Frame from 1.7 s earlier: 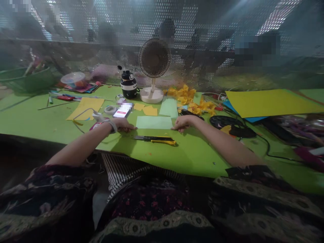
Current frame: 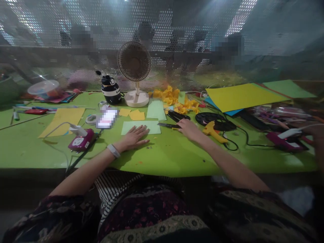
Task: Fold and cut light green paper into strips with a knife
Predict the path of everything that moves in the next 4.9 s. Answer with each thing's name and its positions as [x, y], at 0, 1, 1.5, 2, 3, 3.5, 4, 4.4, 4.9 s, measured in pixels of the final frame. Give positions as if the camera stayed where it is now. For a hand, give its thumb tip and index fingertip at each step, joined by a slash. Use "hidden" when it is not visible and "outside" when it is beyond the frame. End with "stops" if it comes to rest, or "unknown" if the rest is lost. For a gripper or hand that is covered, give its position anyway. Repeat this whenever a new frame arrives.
yellow and black utility knife: [175, 127] [175, 131] [178, 129] [179, 133] [178, 134] [175, 134] [174, 134] [171, 135] [169, 136]
right hand: [177, 130]/[174, 127] [179, 133]/[175, 130] [180, 132]/[176, 129] [182, 136]/[178, 133] [181, 137]/[176, 134] [177, 136]/[173, 134] [176, 137]/[171, 135] [173, 137]/[169, 135] [171, 138]/[167, 137]

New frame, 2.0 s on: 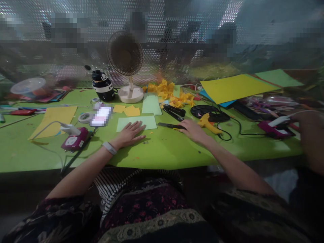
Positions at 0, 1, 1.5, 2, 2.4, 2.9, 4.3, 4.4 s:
yellow and black utility knife: [175, 127] [175, 127] [171, 128] [170, 128] [168, 129] [165, 130] stops
right hand: [179, 129]/[175, 127] [178, 130]/[173, 128] [174, 130]/[170, 129] [173, 131]/[168, 129] [170, 131]/[165, 129] [167, 133]/[164, 131] stops

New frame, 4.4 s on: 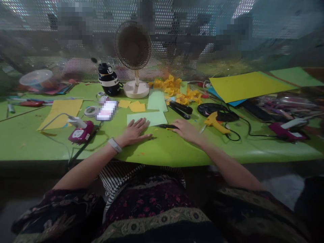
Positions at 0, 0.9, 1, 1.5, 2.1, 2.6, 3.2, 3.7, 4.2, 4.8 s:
yellow and black utility knife: [170, 127] [164, 127] [164, 127] [158, 127] [156, 129] [155, 129] [151, 129] [145, 129] [151, 135] [151, 135]
left hand: [151, 136]/[150, 122] [151, 135]/[149, 120] [149, 134]/[148, 120] [139, 138]/[140, 123] [139, 138]/[140, 123] [131, 121]/[126, 122] [131, 122]/[126, 123] [131, 122]/[126, 124] [133, 125]/[127, 122] [131, 120]/[125, 119]
right hand: [172, 129]/[167, 127] [167, 130]/[162, 129] [167, 130]/[162, 129] [161, 130]/[157, 127] [158, 131]/[155, 131] [159, 131]/[155, 131] [153, 132]/[151, 131] [148, 131]/[145, 131] [153, 124]/[153, 121] [155, 122]/[153, 121]

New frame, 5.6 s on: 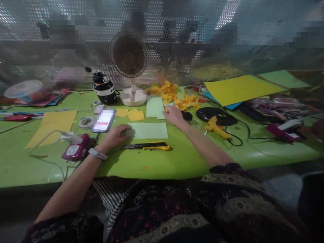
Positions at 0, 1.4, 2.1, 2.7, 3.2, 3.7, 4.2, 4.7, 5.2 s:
left hand: [132, 135]/[132, 129] [147, 143]/[149, 127] [152, 151]/[151, 125] [152, 151]/[151, 125] [151, 150]/[151, 126] [151, 150]/[151, 126] [152, 150]/[151, 126] [153, 148]/[152, 127] [136, 148]/[137, 126]

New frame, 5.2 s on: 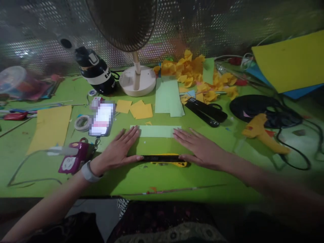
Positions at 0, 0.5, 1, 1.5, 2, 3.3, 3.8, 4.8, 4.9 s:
yellow and black utility knife: [161, 159] [161, 159] [161, 159] [161, 159] [161, 159] [161, 159] [161, 159] [206, 130] [206, 132]
light green folded paper: [156, 131] [156, 129] [151, 129] [152, 128] [157, 129] [154, 128] [155, 127] [148, 131] [148, 130]
left hand: [142, 158]/[142, 129] [138, 153]/[135, 130] [141, 150]/[134, 130] [140, 151]/[134, 130] [162, 130]/[149, 131] [136, 119]/[132, 122] [152, 136]/[155, 124] [156, 142]/[159, 125] [157, 143]/[159, 126]
right hand: [178, 160]/[170, 134] [182, 150]/[177, 131] [147, 135]/[156, 136] [165, 135]/[178, 137] [177, 133]/[188, 136] [173, 137]/[188, 136] [164, 147]/[169, 139] [210, 133]/[210, 130] [210, 134]/[210, 130]

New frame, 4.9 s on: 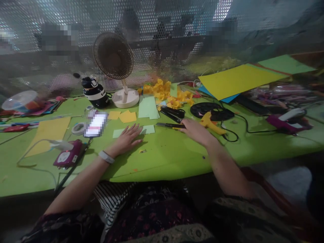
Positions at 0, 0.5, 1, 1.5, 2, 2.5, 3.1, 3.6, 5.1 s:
yellow and black utility knife: [175, 126] [173, 127] [174, 127] [174, 127] [173, 128] [175, 127] [174, 128] [170, 129] [166, 132]
right hand: [180, 129]/[180, 127] [178, 130]/[178, 128] [179, 130]/[179, 128] [179, 130]/[179, 128] [177, 131]/[177, 129] [179, 130]/[179, 128] [178, 130]/[179, 128] [173, 131]/[172, 130] [167, 134]/[166, 132]

